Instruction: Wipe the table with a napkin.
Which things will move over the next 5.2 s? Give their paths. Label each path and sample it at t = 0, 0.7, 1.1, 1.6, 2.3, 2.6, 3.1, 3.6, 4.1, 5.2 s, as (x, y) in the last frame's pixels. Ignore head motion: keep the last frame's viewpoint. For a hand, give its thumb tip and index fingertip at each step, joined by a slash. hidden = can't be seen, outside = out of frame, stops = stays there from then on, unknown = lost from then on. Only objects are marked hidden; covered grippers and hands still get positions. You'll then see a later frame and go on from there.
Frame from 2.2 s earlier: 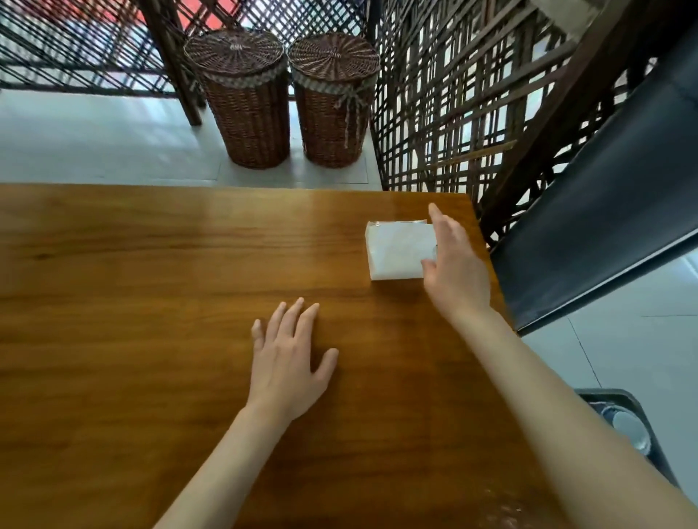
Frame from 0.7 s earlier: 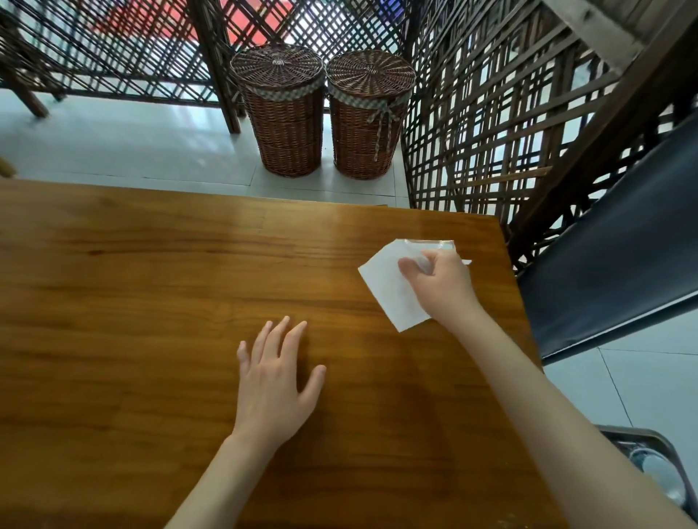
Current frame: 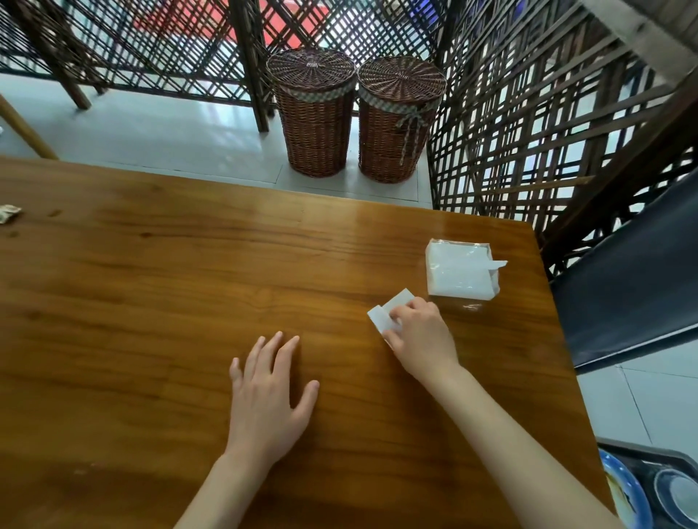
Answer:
white paper napkin: (389, 312) (356, 321) (330, 248) (306, 247) (328, 234) (181, 223) (108, 246) (146, 239) (60, 206) outside
left hand: (318, 375)/(298, 335) (217, 355)/(199, 318) (190, 322)/(181, 280) (175, 292)/(173, 255) (143, 285)/(143, 251) (101, 289)/(98, 253) (62, 298)/(53, 263) (10, 304)/outside outside outside
right hand: (383, 322)/(389, 311) (345, 369)/(339, 343) (332, 247)/(327, 243) (323, 237)/(319, 244) (328, 233)/(334, 234) (194, 228)/(188, 226) (112, 244)/(120, 251) (149, 240)/(157, 242) (70, 205)/(72, 209) outside

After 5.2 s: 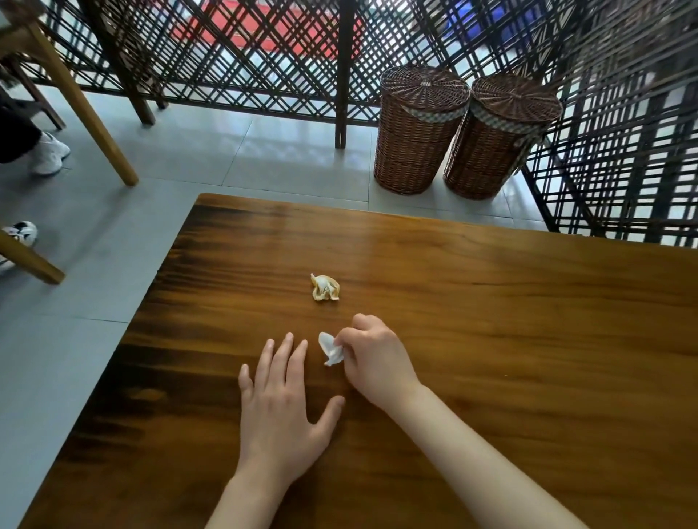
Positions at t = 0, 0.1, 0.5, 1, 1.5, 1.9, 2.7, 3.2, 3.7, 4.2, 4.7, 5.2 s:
white paper napkin: (330, 349) (332, 366) (354, 397) (493, 359) (404, 435) (562, 378) (372, 390) (329, 506) outside outside (383, 412) (330, 525)
left hand: (346, 389)/(307, 338) (359, 406)/(319, 348) (381, 449)/(331, 381) (427, 513)/(362, 426) (425, 518)/(362, 435) (423, 520)/(359, 435) outside/(307, 502) outside outside outside outside outside
right hand: (343, 340)/(335, 342) (340, 357)/(342, 362) (369, 390)/(355, 384) (514, 366)/(500, 352) (413, 424)/(401, 416) (588, 388)/(571, 371) (392, 388)/(378, 372) (341, 499)/(326, 482) outside outside (403, 423)/(388, 406) outside

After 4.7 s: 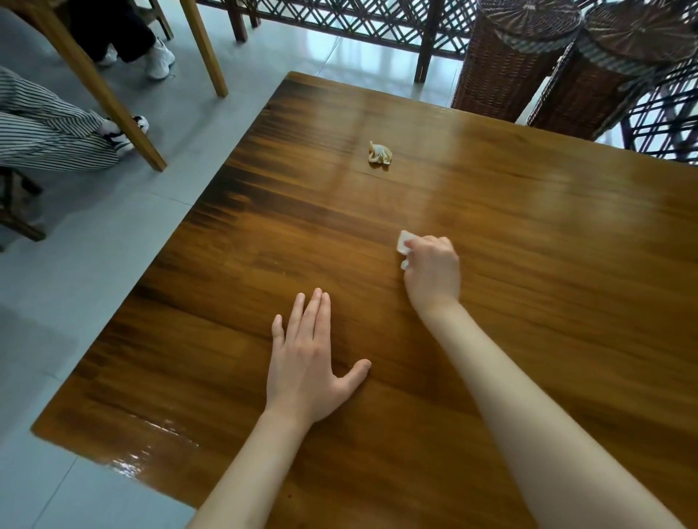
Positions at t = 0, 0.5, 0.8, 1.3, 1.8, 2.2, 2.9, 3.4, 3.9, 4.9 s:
white paper napkin: (406, 245) (351, 299) (310, 264) (346, 270) (437, 299) (386, 319) (289, 323) (390, 313) (399, 296) (369, 145)
left hand: (373, 354)/(327, 293) (372, 354)/(325, 291) (373, 351)/(316, 284) (372, 350)/(319, 286) (332, 343)/(296, 287) (287, 386)/(251, 323) (313, 402)/(265, 327) (352, 372)/(308, 297) (371, 271)/(340, 218) (362, 232)/(339, 205)
right hand: (419, 254)/(410, 244) (358, 316)/(349, 303) (311, 268)/(306, 261) (354, 280)/(345, 272) (448, 304)/(437, 293) (404, 335)/(387, 322) (295, 353)/(288, 339) (394, 327)/(392, 326) (395, 305)/(393, 295) (376, 155)/(366, 154)

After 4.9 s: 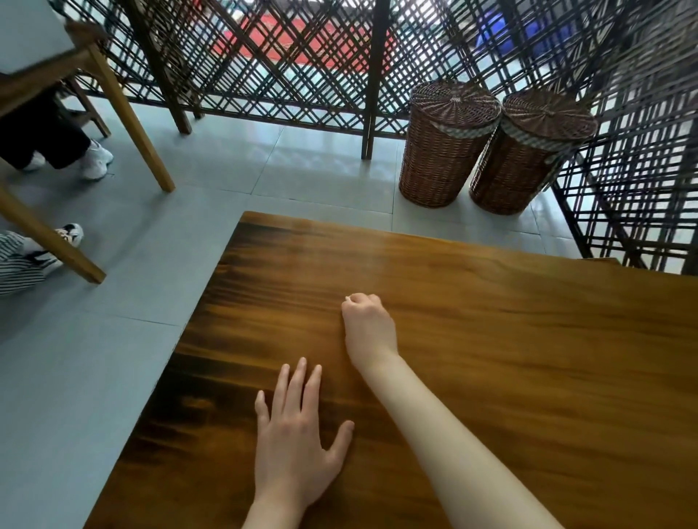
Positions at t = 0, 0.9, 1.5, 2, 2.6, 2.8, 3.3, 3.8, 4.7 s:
white paper napkin: (348, 299) hidden hidden outside outside hidden hidden outside outside
left hand: (359, 424)/(323, 376) (352, 412)/(317, 365) outside outside outside unknown
right hand: (358, 311)/(345, 307) (398, 402)/(385, 391) outside outside outside unknown

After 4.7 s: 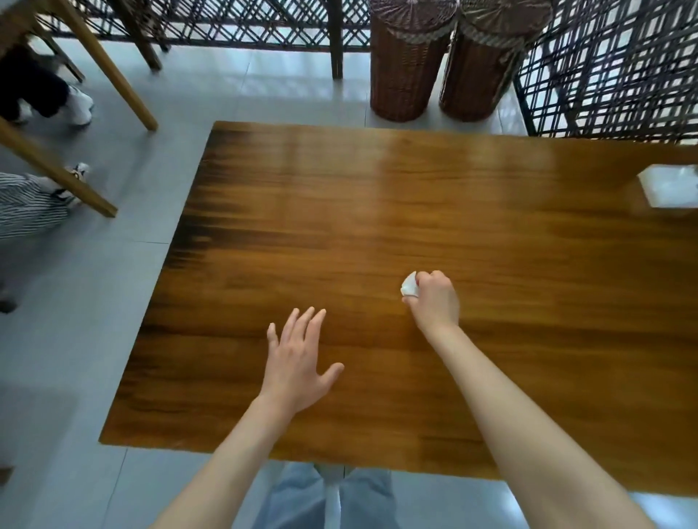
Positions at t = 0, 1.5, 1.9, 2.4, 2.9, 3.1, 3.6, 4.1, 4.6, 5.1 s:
white paper napkin: (409, 286) (324, 371) (334, 357) (416, 287) (321, 349) (324, 376) (376, 395) (410, 395) (536, 436) (620, 465)
crumpled yellow-stained tissue: hidden (326, 356) (344, 341) (339, 339) (335, 337) (336, 359) (394, 390) (427, 387) (559, 425) (637, 449)
left hand: (343, 356)/(322, 305) (339, 386)/(314, 332) (345, 393)/(312, 332) (345, 393)/(310, 331) (345, 391)/(312, 333) (344, 390)/(312, 333) (346, 408)/(317, 336) (374, 417)/(361, 337) (488, 451)/(464, 363) (568, 482)/(525, 402)
right hand: (406, 293)/(418, 286) (324, 375)/(316, 371) (348, 366)/(341, 364) (423, 287)/(424, 283) (330, 353)/(326, 352) (324, 382)/(323, 376) (378, 400)/(376, 396) (417, 399)/(417, 382) (552, 442)/(544, 419) (629, 465)/(615, 447)

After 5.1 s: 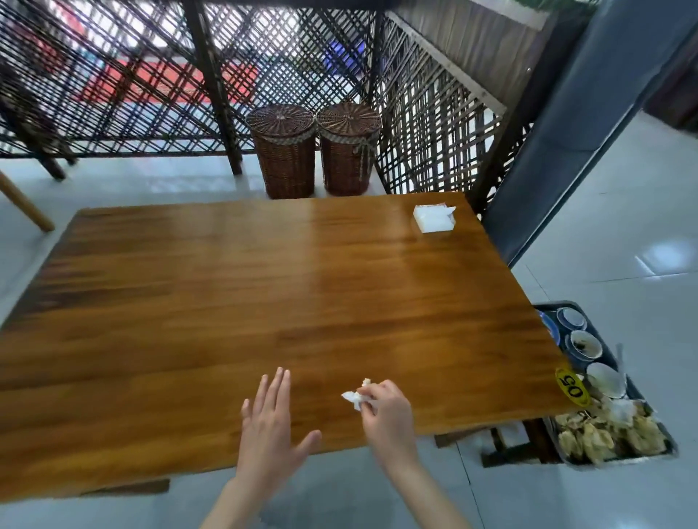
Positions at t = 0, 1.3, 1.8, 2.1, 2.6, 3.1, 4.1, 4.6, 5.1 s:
white paper napkin: (356, 398) (272, 271) (211, 283) (201, 286) (276, 288) (362, 322) (495, 398) (596, 457) outside
crumpled yellow-stained tissue: (365, 383) hidden hidden hidden (287, 279) (338, 303) (499, 379) (602, 437) hidden
left hand: (321, 422)/(283, 366) (225, 306)/(200, 286) (226, 310)/(201, 288) (227, 316)/(202, 290) (241, 303)/(215, 285) (319, 331)/(285, 310) (472, 437)/(423, 386) (553, 498)/(498, 434) (652, 462)/(603, 403)
right hand: (359, 396)/(353, 386) (275, 269)/(278, 266) (215, 279)/(217, 279) (205, 283)/(207, 286) (276, 287)/(275, 280) (364, 321)/(359, 315) (497, 396)/(488, 384) (606, 459)/(593, 442) outside

